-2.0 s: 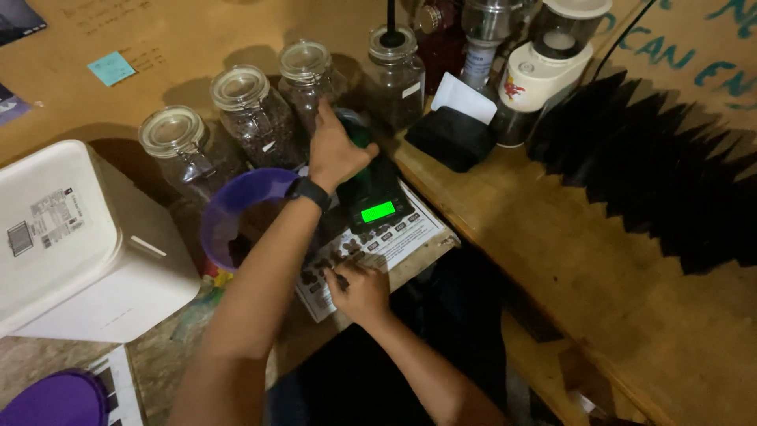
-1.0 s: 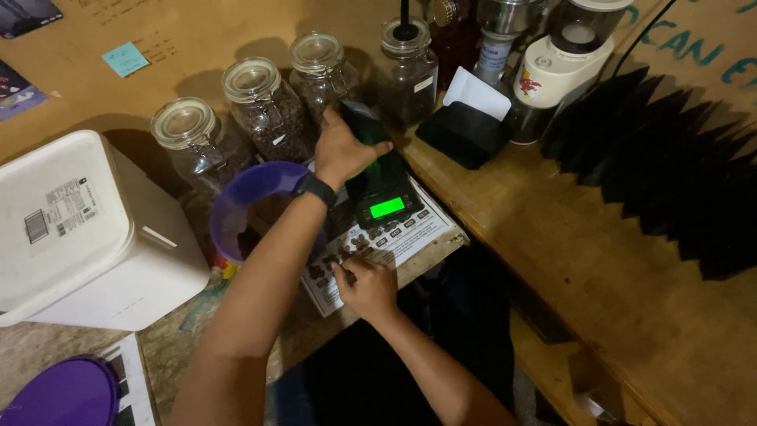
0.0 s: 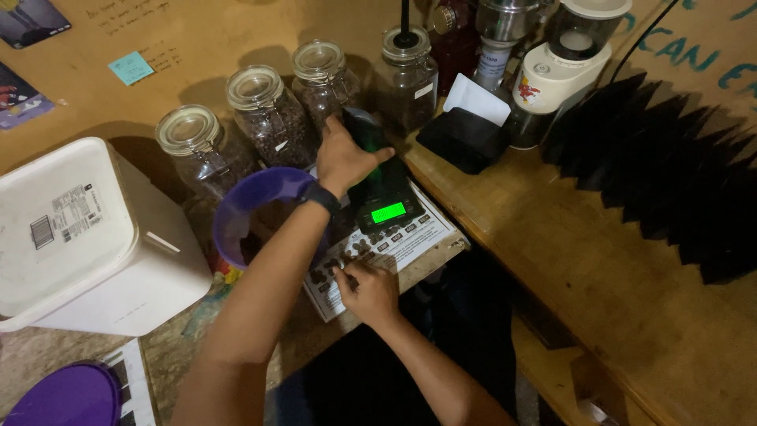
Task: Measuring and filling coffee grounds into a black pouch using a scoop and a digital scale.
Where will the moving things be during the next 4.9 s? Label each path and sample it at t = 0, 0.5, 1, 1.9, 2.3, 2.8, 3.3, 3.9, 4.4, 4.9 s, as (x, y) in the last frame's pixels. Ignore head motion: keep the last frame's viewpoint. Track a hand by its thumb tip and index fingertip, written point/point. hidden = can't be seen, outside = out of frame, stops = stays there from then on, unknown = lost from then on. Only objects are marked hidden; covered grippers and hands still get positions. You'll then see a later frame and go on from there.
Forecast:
black foil-lined pouch: (368, 140) (368, 140) (360, 133) (226, 184) (206, 182) (202, 178) (220, 178) (257, 187) (253, 185) (244, 180)
long-handled dark scoop: (349, 279) (349, 280) (348, 279) (309, 246) (290, 230) (289, 211) (337, 191) (295, 188) (308, 171) (316, 170)
left hand: (392, 148)/(335, 117) (395, 148)/(338, 118) (380, 138)/(337, 110) (239, 206)/(231, 145) (224, 203)/(209, 144) (221, 200)/(201, 141) (230, 202)/(219, 144) (265, 212)/(255, 154) (260, 213)/(252, 150) (250, 209)/(239, 151)
right hand: (336, 269)/(346, 277) (337, 269)/(345, 277) (336, 267)/(344, 278) (312, 273)/(324, 233) (297, 242)/(298, 237) (300, 205)/(302, 203) (401, 194)/(396, 204) (287, 185)/(297, 187) (338, 158)/(336, 164) (368, 154)/(370, 163)

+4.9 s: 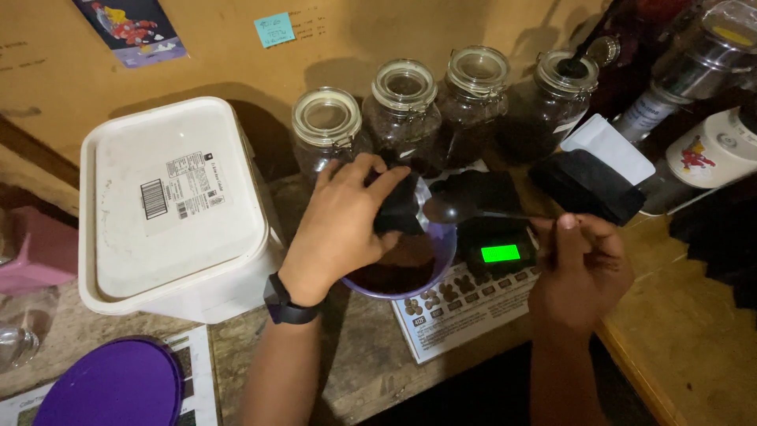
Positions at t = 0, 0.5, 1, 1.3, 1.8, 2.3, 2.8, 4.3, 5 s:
black foil-lined pouch: (402, 206) (394, 192) (442, 225) (445, 226) (416, 213) (390, 190) (416, 209) (414, 210) (393, 185)
long-handled dark scoop: (485, 214) (490, 230) (478, 227) (483, 226) (493, 216) (496, 221) (495, 224) (498, 217) (478, 238)
left hand: (393, 237)/(405, 171) (385, 220)/(385, 153) (432, 251)/(453, 187) (434, 255)/(456, 189) (406, 245)/(424, 177) (382, 226)/(380, 159) (411, 240)/(426, 170) (411, 241)/(426, 170) (391, 214)/(385, 141)
right hand: (569, 217)/(568, 228) (546, 253)/(551, 262) (491, 235)/(502, 241) (503, 226)/(510, 230) (560, 219)/(562, 226) (558, 231)/(567, 234) (542, 246)/(550, 257) (580, 227)/(587, 233) (525, 261)/(532, 268)

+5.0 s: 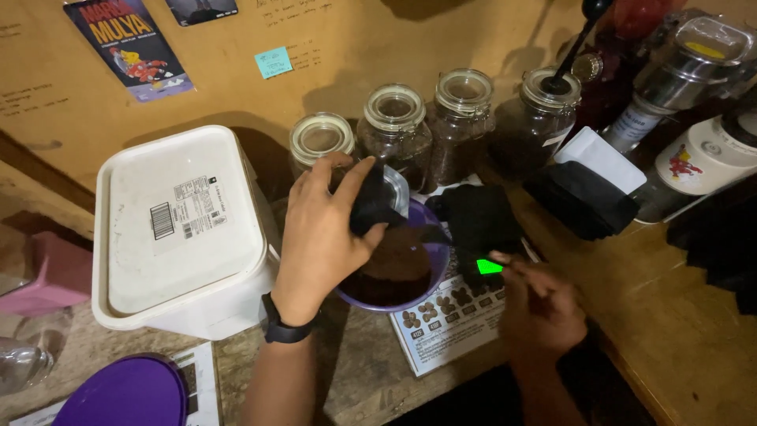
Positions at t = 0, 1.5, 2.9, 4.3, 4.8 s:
black foil-lined pouch: (378, 199) (493, 182) (504, 192) stops
long-handled dark scoop: (464, 247) (472, 349) (462, 346) stops
left hand: (378, 227)/(369, 159) (517, 205)/(484, 156) (527, 222)/(483, 156) (526, 217)/(483, 147) (534, 218)/(486, 143)
right hand: (509, 268)/(515, 274) (455, 332)/(463, 335) (451, 332)/(454, 339) stops

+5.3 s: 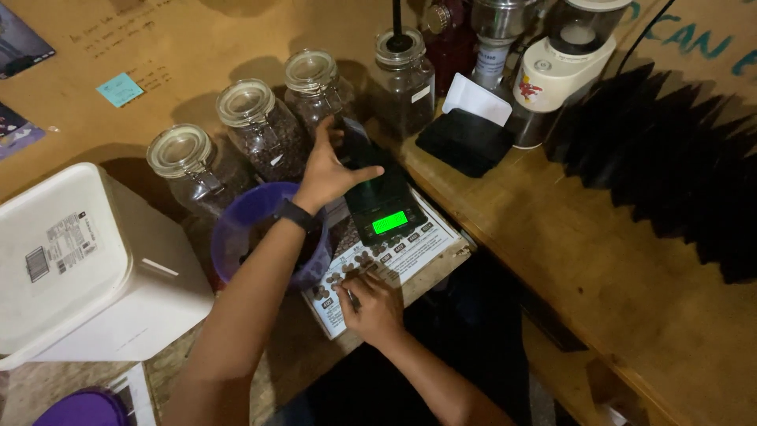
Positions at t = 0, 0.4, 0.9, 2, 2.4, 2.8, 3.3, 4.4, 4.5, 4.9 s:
black foil-lined pouch: (358, 149) (358, 149) (358, 149) (358, 149) (358, 149) (358, 149) (324, 133) (190, 187) (188, 187) (194, 190)
long-handled dark scoop: (351, 297) (351, 296) (349, 296) (349, 297) (349, 298) (349, 298) (347, 297) (295, 250) (299, 240) (296, 223)
left hand: (384, 168)/(331, 118) (382, 172)/(330, 121) (384, 170)/(332, 120) (383, 169)/(332, 121) (385, 170)/(333, 122) (383, 169)/(333, 122) (351, 145)/(318, 108) (214, 210)/(172, 159) (212, 212)/(171, 160) (217, 217)/(175, 159)
right hand: (337, 285)/(342, 288) (337, 284)/(342, 288) (336, 285)/(342, 289) (336, 286)/(342, 291) (335, 286)/(340, 290) (333, 286)/(340, 291) (336, 286)/(341, 292) (300, 251)/(301, 247) (306, 245)/(305, 242) (302, 222)/(303, 215)

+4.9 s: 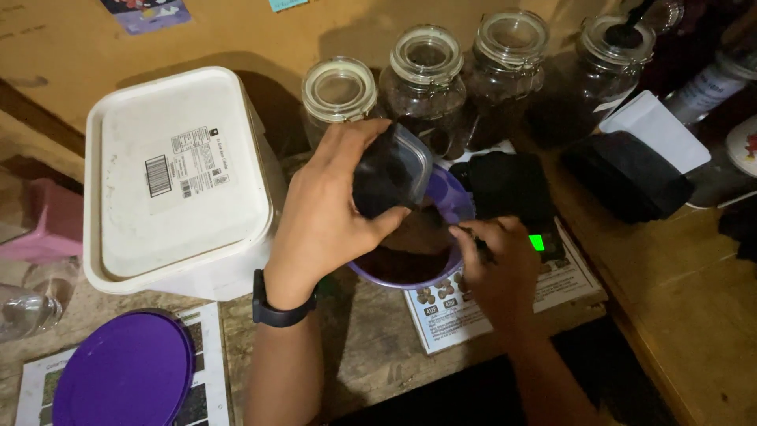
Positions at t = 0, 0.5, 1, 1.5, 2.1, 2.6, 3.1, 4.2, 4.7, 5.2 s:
black foil-lined pouch: (392, 172) (392, 173) (393, 178) (393, 177) (393, 180) (394, 182) (395, 183) (415, 191) (401, 181) (455, 198)
long-handled dark scoop: (450, 230) (447, 238) (462, 234) (443, 244) (474, 235) (487, 232) (486, 234) (495, 219) (488, 258) (480, 300)
left hand: (401, 210)/(388, 125) (403, 214)/(387, 128) (401, 216)/(385, 131) (402, 216)/(383, 130) (401, 219)/(384, 131) (401, 220)/(387, 138) (399, 222)/(387, 140) (418, 230)/(407, 148) (420, 217)/(391, 141) (481, 234)/(447, 155)
right hand: (457, 231)/(464, 224) (451, 242)/(455, 238) (486, 233)/(489, 233) (450, 245)/(453, 241) (504, 235)/(508, 232) (526, 229)/(526, 228) (526, 233)/(524, 233) (534, 241)/(545, 241) (530, 272)/(525, 271) (477, 327)/(489, 309)

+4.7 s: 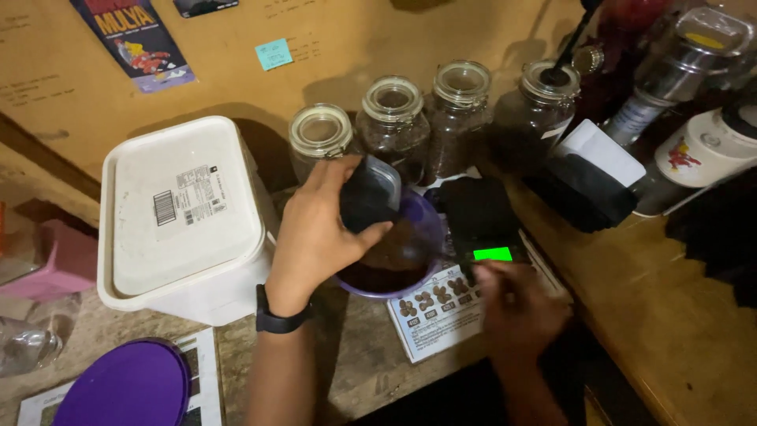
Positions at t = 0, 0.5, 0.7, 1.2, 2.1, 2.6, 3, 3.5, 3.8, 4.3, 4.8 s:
black foil-lined pouch: (370, 195) (411, 204) (448, 187) (505, 170) (515, 187) (515, 187) (515, 187) (515, 187) (515, 187) (511, 182) (456, 152)
long-handled dark scoop: (451, 259) (447, 297) (451, 333) (448, 339) (451, 340) (451, 338) (450, 337) (450, 337) (450, 338) (450, 337) (457, 325)
left hand: (387, 225)/(359, 163) (436, 232)/(401, 170) (476, 219)/(439, 158) (528, 194)/(502, 131) (538, 213)/(496, 143) (538, 216)/(500, 148) (539, 216)/(503, 151) (539, 217)/(503, 151) (538, 216)/(503, 150) (531, 205)/(510, 158) (479, 186)/(453, 112)
right hand: (486, 268)/(483, 268) (446, 321)/(456, 304) (437, 333)/(446, 319) (435, 328)/(441, 323) (442, 326)/(446, 325) (442, 325)/(446, 329) (442, 326)/(445, 324) (441, 326)/(443, 325) (442, 326)/(443, 325) (441, 325)/(441, 325) (450, 322)/(451, 301)

